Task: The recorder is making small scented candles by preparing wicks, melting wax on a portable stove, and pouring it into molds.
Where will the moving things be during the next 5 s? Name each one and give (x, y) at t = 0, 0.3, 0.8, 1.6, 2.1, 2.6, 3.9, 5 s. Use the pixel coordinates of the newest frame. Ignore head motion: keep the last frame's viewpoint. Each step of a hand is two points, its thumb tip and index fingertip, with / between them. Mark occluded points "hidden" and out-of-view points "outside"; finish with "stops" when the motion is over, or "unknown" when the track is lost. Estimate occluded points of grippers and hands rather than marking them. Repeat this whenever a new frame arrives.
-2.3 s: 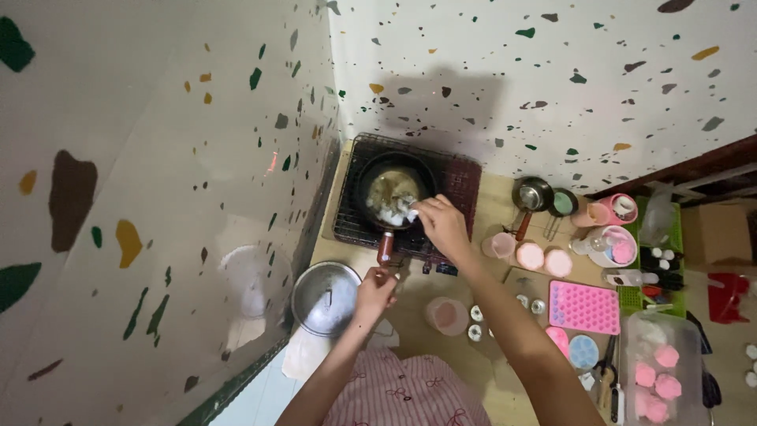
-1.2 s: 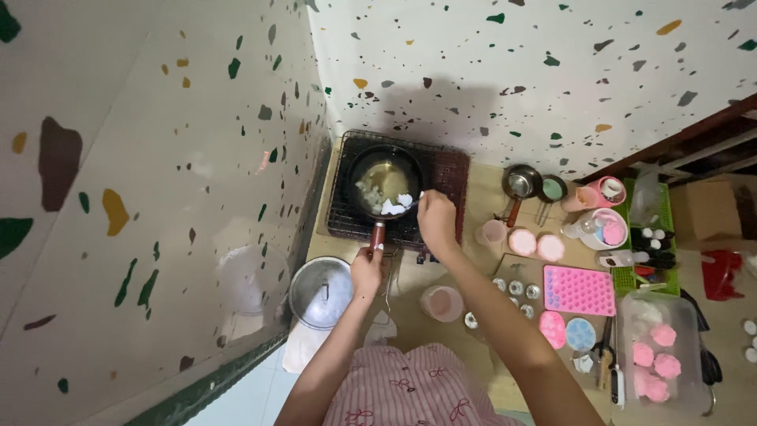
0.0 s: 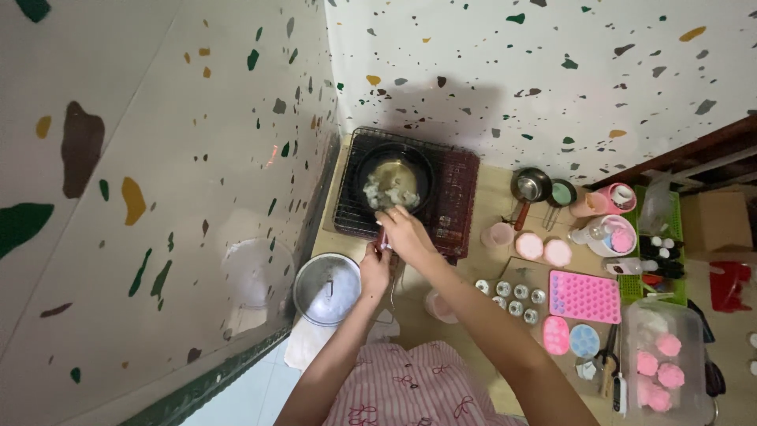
right hand: (388, 230)/(380, 215) (388, 238)/(377, 222) (392, 241)/(386, 233) (413, 199)/(408, 194) (400, 230)/(388, 218) (409, 212)/(403, 205) (410, 217)/(405, 213) (417, 197)/(421, 202)

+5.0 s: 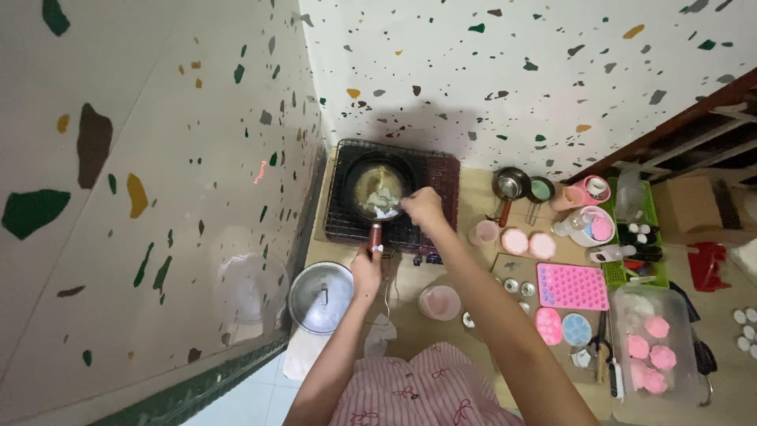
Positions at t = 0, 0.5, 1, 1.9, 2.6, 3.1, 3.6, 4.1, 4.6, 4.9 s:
small metal spoon: (394, 207) (403, 195) (381, 193) (379, 185) (396, 221) (451, 295) (436, 303) (421, 328) stops
translucent cup with pink wax: (440, 302) (440, 302) (440, 302) (440, 302) (440, 302) (440, 302) (434, 299) (423, 324) stops
left hand: (378, 246)/(372, 247) (380, 280)/(376, 277) (358, 313)/(359, 304) (351, 323)/(352, 315) (351, 345)/(353, 336) (359, 353)/(362, 344) (360, 371)/(362, 362) (349, 379)/(349, 368) (329, 400)/(330, 391) (327, 396)/(330, 388)
right hand: (403, 202)/(407, 207) (414, 189)/(416, 186) (391, 189)/(390, 186) (394, 192)/(385, 178) (410, 234)/(402, 222) (474, 291)/(467, 286) (438, 320)/(443, 302) (436, 273)/(442, 273) (431, 263)/(427, 264) (428, 265)/(420, 266)

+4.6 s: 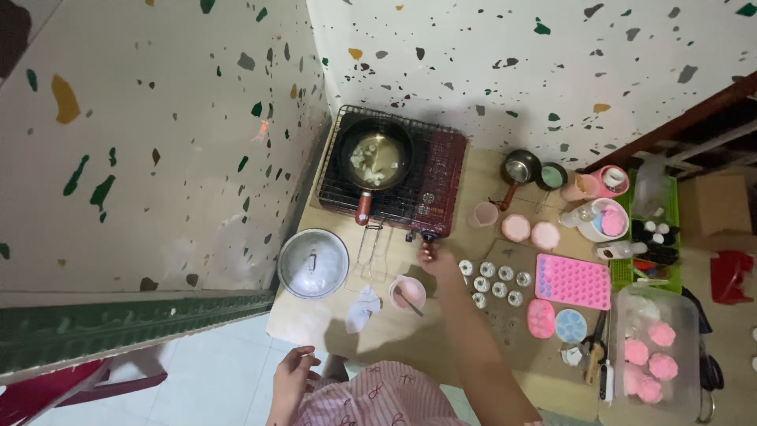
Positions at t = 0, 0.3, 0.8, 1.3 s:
small metal spoon: (409, 302) (409, 302) (417, 307) (434, 268)
left hand: (309, 358)/(312, 350) (308, 354)/(312, 348) (387, 332)/(388, 309) (383, 288)/(395, 292)
right hand: (431, 241)/(427, 242) (427, 242)/(418, 242) (425, 326)/(436, 307) (443, 274)/(444, 270)

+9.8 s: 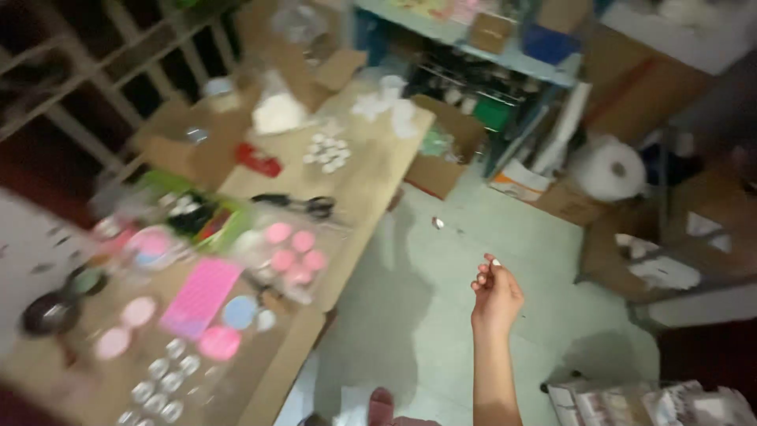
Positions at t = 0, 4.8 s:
small metal spoon: (459, 233) outside
right hand: (495, 262)/(488, 256) outside

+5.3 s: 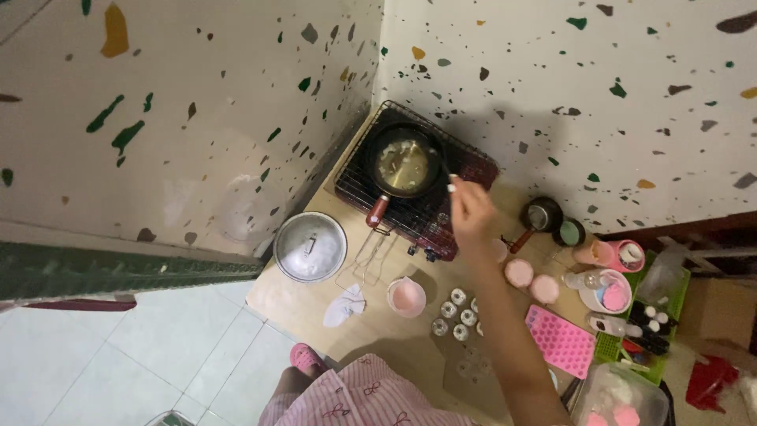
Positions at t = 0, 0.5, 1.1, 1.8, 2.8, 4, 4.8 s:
small metal spoon: (445, 164) (458, 233) (405, 294) stops
right hand: (455, 189)/(452, 179) (477, 240)/(472, 242) (397, 368)/(398, 362) (400, 413)/(404, 393) (489, 326)/(491, 316) (466, 325)/(464, 313) (483, 336)/(485, 316)

